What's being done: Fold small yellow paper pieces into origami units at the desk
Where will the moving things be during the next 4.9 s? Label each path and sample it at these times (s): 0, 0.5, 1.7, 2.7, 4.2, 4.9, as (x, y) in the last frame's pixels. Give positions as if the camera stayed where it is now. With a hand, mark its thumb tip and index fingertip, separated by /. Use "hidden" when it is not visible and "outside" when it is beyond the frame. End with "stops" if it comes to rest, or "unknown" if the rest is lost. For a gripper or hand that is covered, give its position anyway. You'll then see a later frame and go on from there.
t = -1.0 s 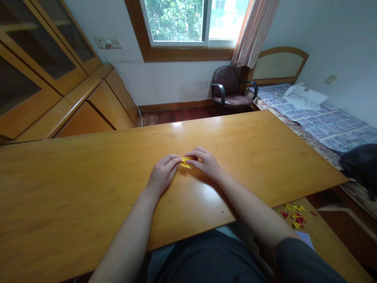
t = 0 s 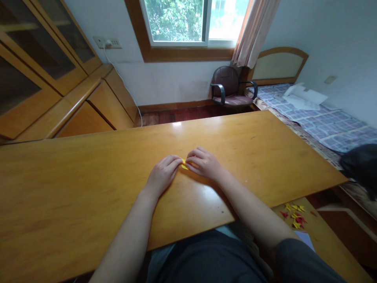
left hand: (180, 166)/(185, 164) (179, 167)/(185, 164) (170, 155)/(172, 152) (180, 159)/(178, 157) (180, 160)/(182, 160) (181, 162)/(180, 164)

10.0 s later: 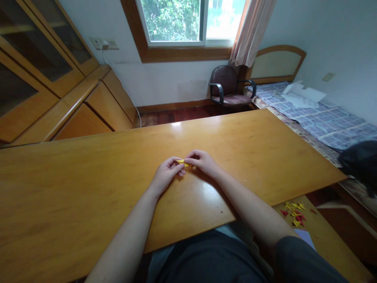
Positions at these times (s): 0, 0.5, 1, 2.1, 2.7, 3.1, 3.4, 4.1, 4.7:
left hand: (185, 165)/(183, 164) (182, 162)/(178, 158) (181, 163)/(179, 161) (183, 162)/(181, 162) (182, 161)/(179, 161) (184, 163)/(181, 159) (183, 162)/(182, 159) (182, 161)/(180, 160) (183, 162)/(182, 163)
right hand: (184, 161)/(187, 161) (185, 160)/(186, 159) (184, 161)/(186, 160) (183, 161)/(185, 162) (186, 160)/(186, 154) (186, 159)/(188, 154) (188, 158)/(188, 156) (185, 159)/(185, 159) (184, 161)/(185, 164)

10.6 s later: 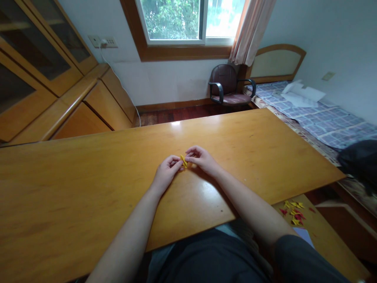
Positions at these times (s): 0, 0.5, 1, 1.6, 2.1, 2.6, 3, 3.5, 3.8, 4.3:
left hand: (184, 161)/(181, 163) (179, 159)/(176, 160) (182, 162)/(178, 156) (182, 161)/(178, 156) (182, 160)/(178, 156) (184, 161)/(180, 153) (184, 162)/(182, 154) (182, 160)/(181, 160) (178, 157)/(176, 157) (180, 158)/(177, 157)
right hand: (185, 160)/(187, 154) (185, 159)/(186, 158) (184, 161)/(184, 159) (185, 161)/(185, 163) (188, 157)/(185, 158) (184, 158)/(185, 160) (183, 160)/(187, 161) (183, 160)/(186, 161) (185, 157)/(185, 156) (184, 158)/(186, 158)

